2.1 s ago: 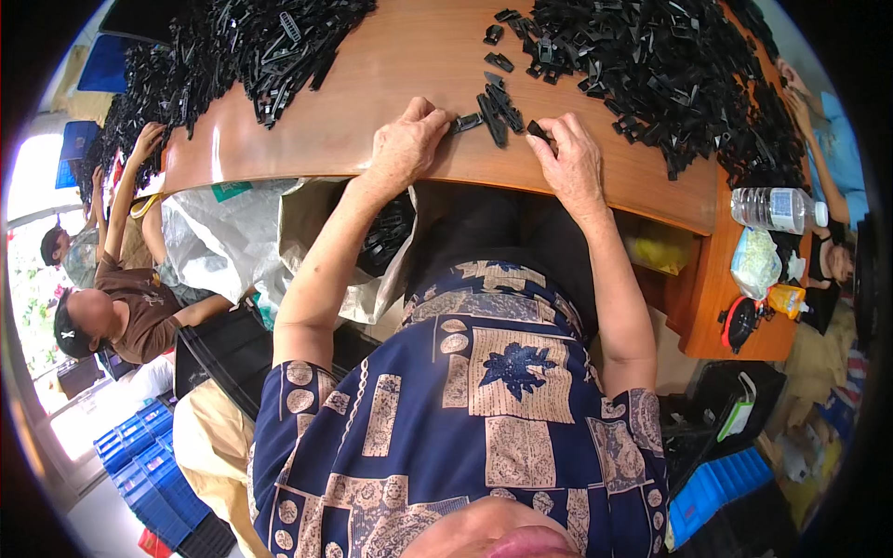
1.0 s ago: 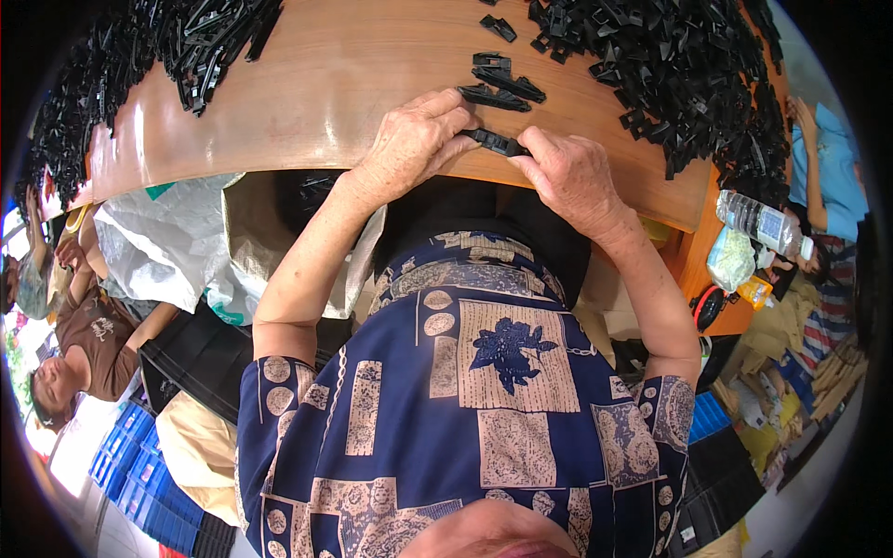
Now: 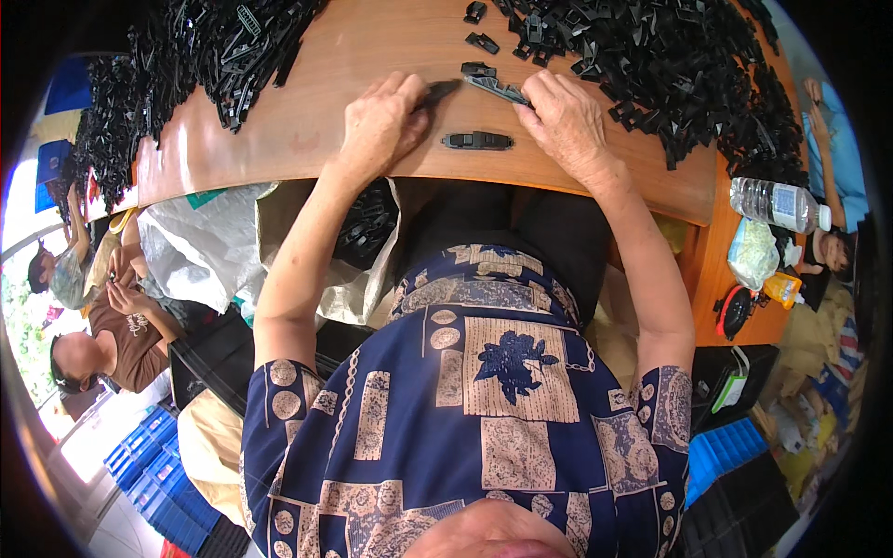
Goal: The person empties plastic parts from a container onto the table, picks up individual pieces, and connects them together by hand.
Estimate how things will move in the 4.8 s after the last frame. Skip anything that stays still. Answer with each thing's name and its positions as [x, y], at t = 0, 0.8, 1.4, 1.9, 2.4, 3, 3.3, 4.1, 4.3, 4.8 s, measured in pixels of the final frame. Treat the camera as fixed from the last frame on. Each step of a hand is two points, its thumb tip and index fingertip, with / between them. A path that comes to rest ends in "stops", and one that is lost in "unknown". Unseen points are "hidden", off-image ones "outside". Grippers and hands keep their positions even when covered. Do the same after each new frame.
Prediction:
long black plastic buckle piece: [438, 92] [426, 101] [486, 111] [493, 121] [490, 119] stops
long black plastic buckle piece: [500, 89] [473, 88] [473, 88] [473, 88] [473, 88] [473, 88] [473, 88] [482, 89] [477, 82] [475, 85]
small black plastic clip: [481, 43] [481, 43] [508, 48] [546, 113] [542, 107] [518, 120] [512, 119] hidden hidden hidden
small black plastic clip: [479, 70] [479, 70] [479, 70] [479, 70] [479, 70] [479, 70] [479, 70] [480, 59] [523, 73] [501, 83]
left hand: [424, 111]/[418, 97] [403, 101]/[418, 81] [461, 116]/[465, 99] [467, 127]/[471, 109] [468, 129]/[470, 109] [468, 130]/[466, 113] [470, 130]/[471, 111] [465, 92]/[462, 77] stops
right hand: [522, 105]/[531, 98] [494, 81]/[479, 73] [512, 57]/[501, 37] [550, 119]/[542, 108] [551, 110]/[544, 102] [523, 133]/[529, 118] [517, 130]/[525, 116] [479, 63]/[469, 48] [527, 80]/[522, 60] [513, 96]/[518, 82]

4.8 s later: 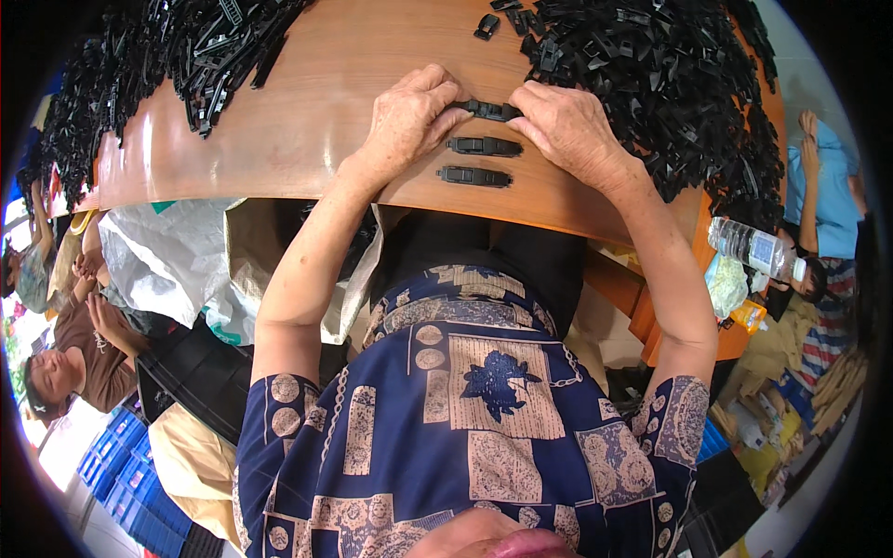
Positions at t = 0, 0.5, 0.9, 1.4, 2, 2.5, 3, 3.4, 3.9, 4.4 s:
long black plastic buckle piece: [474, 176] [474, 176] [495, 178] hidden hidden hidden hidden hidden hidden hidden
long black plastic buckle piece: [483, 110] [471, 105] [492, 141] hidden hidden hidden hidden hidden hidden hidden
left hand: [462, 113]/[464, 96] [459, 115]/[456, 94] [487, 182]/[511, 147] [306, 268]/[285, 248] [389, 21]/outside outside outside outside outside outside
right hand: [515, 121]/[523, 107] [491, 109]/[502, 101] [514, 97]/[526, 99] [496, 98]/[503, 95] [457, 33]/outside [453, 36]/[455, 27] [444, 33]/[448, 25] [441, 34]/[442, 28] [440, 29]/[443, 25] [435, 37]/[438, 34]

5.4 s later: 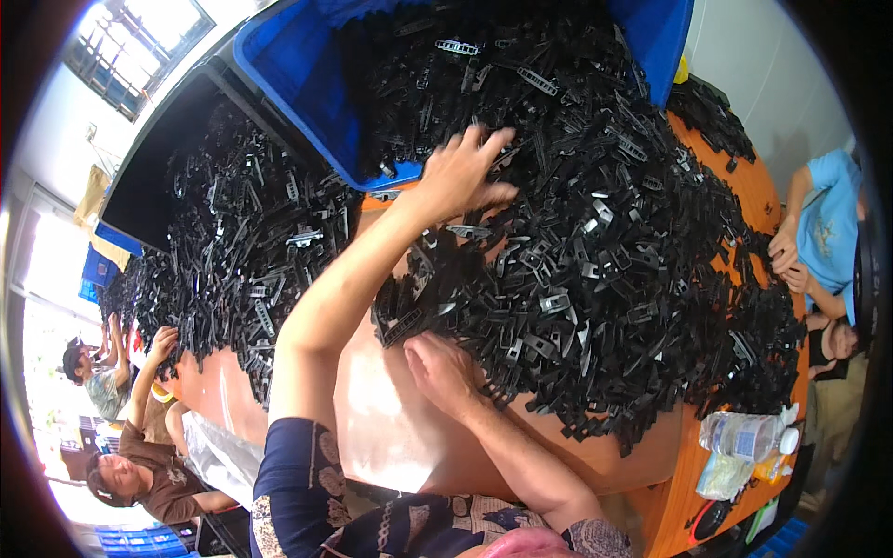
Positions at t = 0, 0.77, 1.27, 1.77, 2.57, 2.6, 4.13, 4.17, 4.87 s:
long black plastic buckle piece: hidden hidden hidden [416, 390] [443, 405] [443, 407] [446, 464] [445, 464] [391, 465]
small black plastic clip: hidden hidden hidden hidden hidden hidden [441, 417] [441, 417] [468, 426]
bunch of black plastic parts: [488, 174] [469, 174] [438, 248] [420, 341] [390, 414] stops
left hand: [510, 195]/[510, 132] [484, 193]/[475, 152] [469, 239]/[447, 201] [455, 296]/[425, 251] [430, 410]/[426, 404] [433, 415]/[429, 410] [446, 458]/[444, 446] [446, 458]/[443, 445] [398, 408]/[383, 390]
right hand: [411, 352]/[413, 347] [413, 348]/[412, 344] [431, 336]/[430, 330] [498, 366]/[494, 358] [523, 392]/[519, 386] [525, 394]/[519, 388] [475, 460]/[483, 452] [470, 460]/[478, 451] [445, 415]/[439, 407]

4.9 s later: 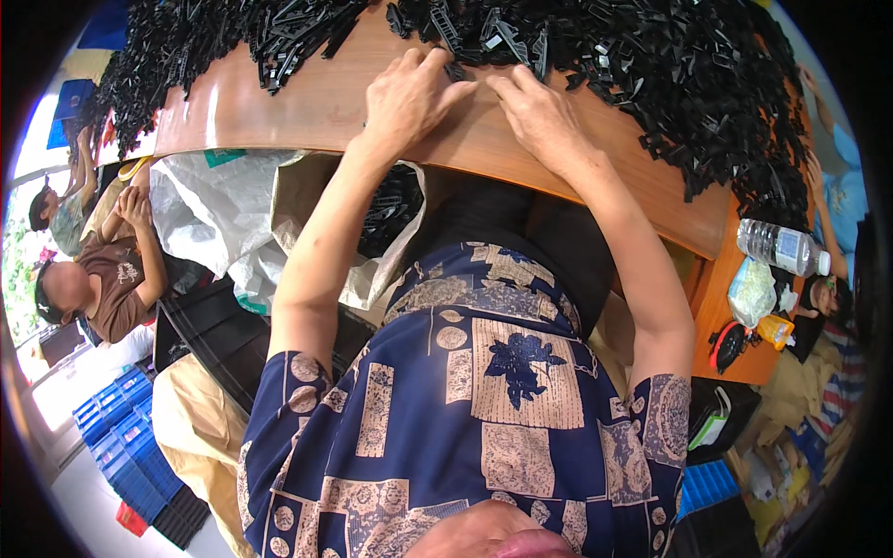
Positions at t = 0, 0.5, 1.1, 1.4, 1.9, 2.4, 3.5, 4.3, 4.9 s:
long black plastic buckle piece: [448, 123] [397, 115] stops
long black plastic buckle piece: [455, 70] [519, 137] [512, 139] [507, 135] [517, 141] stops
small black plastic clip: [534, 118] [554, 131] [537, 151] hidden hidden hidden hidden hidden hidden
long black plastic buckle piece: hidden [524, 105] [524, 105] [524, 105] [542, 106] [535, 121] [548, 120] stops
long black plastic buckle piece: hidden hidden hidden hidden [542, 59] [542, 59] [542, 59] [567, 101] [577, 113]
left hand: [452, 85]/[441, 61] [495, 147]/[503, 128] [490, 150]/[498, 133] [490, 151]/[500, 132] [510, 117]/[513, 105] [508, 126]/[511, 106] [494, 53]/[516, 39] [573, 85]/[557, 78] [543, 114]/[566, 104]
right hand: [506, 105]/[502, 93] [559, 140]/[564, 127] [539, 164]/[552, 152] [528, 152]/[539, 140] [577, 98]/[566, 87] [580, 138]/[591, 128] [600, 106]/[588, 87] [607, 137]/[615, 126] [604, 135]/[615, 136]

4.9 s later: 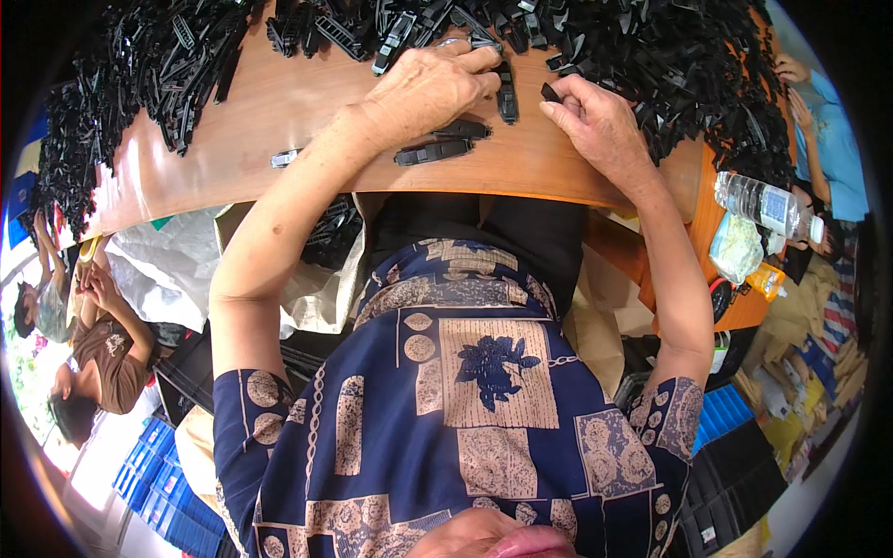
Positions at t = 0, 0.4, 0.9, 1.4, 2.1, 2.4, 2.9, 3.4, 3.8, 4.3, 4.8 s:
long black plastic buckle piece: [287, 159] [287, 159] [287, 159] [287, 159] [259, 179] hidden hidden hidden hidden hidden hidden
long black plastic buckle piece: [507, 92] [516, 108] [514, 113] [473, 157] hidden hidden hidden hidden hidden hidden hidden
small black plastic clip: [551, 93] [555, 105] [538, 125] hidden hidden hidden hidden hidden hidden hidden hidden
long black plastic buckle piece: hidden hidden [471, 54] [471, 54] [471, 54] [471, 54] [477, 73] [450, 112] [445, 116] [449, 122] [464, 137]
small black plastic clip: hidden hidden hidden hidden [584, 83] [568, 83] [511, 115] [508, 121] [479, 120] hidden hidden
long black plastic buckle piece: [393, 42] [393, 42] [393, 42] [393, 42] [393, 42] [393, 42] [393, 42] [393, 42] [393, 42] [393, 42] [394, 88]
small black plastic clip: hidden hidden hidden hidden hidden hidden [558, 89] [558, 89] [558, 89] [558, 89] [537, 103]
left hand: [471, 94]/[495, 78] [487, 94]/[511, 81] [491, 113]/[493, 91] [489, 173]/[487, 117] [272, 176]/[250, 161] [269, 215]/[250, 205] [443, 87]/[450, 74] [430, 118]/[430, 93] [430, 127]/[429, 107] [422, 97]/[411, 72] [385, 89]/[377, 78]
right hand: [547, 105]/[561, 102] [548, 115]/[564, 110] [530, 135]/[552, 129] [486, 137]/[499, 127] [593, 95]/[600, 79] [589, 94]/[590, 76] [521, 112]/[510, 98] [506, 133]/[513, 114] [482, 131]/[501, 121] [478, 107]/[490, 88] [539, 95]/[538, 86]

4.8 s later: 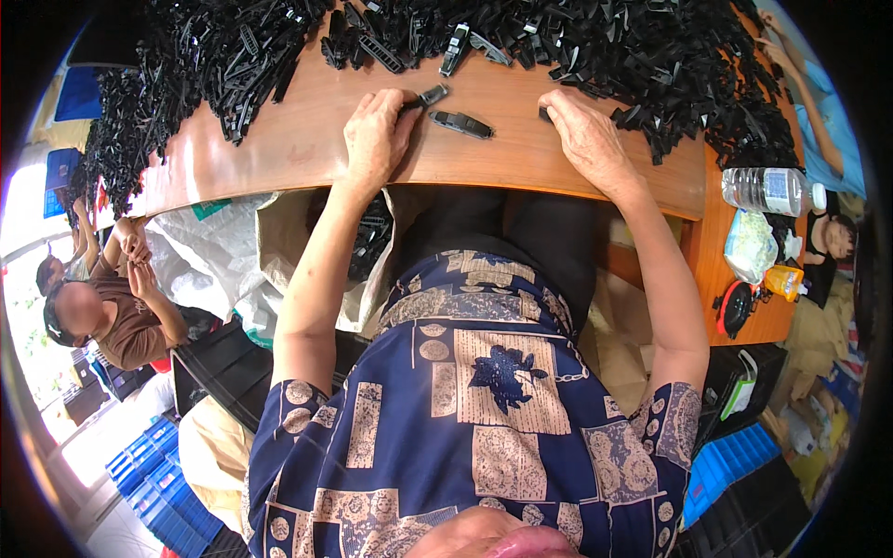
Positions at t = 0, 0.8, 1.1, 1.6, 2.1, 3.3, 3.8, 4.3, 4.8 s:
long black plastic buckle piece: [424, 99] [471, 106] [465, 103] [489, 117] stops
small black plastic clip: [546, 113] [503, 110] hidden hidden hidden hidden hidden hidden hidden
long black plastic buckle piece: [455, 49] [455, 49] [455, 49] [463, 53] [477, 80] [500, 98] [505, 95] [511, 108] [511, 108]
small black plastic clip: hidden hidden hidden [563, 78] [584, 132] [540, 117] hidden hidden hidden
long black plastic buckle piece: [488, 49] [488, 49] [488, 49] [488, 49] [488, 49] [488, 49] [488, 49] [499, 54] [524, 90]
left hand: [418, 107]/[411, 96] [463, 128]/[462, 109] [460, 127]/[459, 109] [463, 73]/[451, 49] [458, 87]/[487, 69] [498, 117]/[497, 100] [498, 120]/[497, 102] [489, 68]/[495, 50] [502, 95]/[512, 77]
right hand: [551, 111]/[550, 104] [509, 125]/[518, 115] [488, 121]/[504, 113] [595, 100]/[587, 85] [590, 137]/[585, 122] [540, 128]/[552, 115] [526, 125]/[547, 119] [620, 114]/[615, 99] [596, 132]/[598, 116]

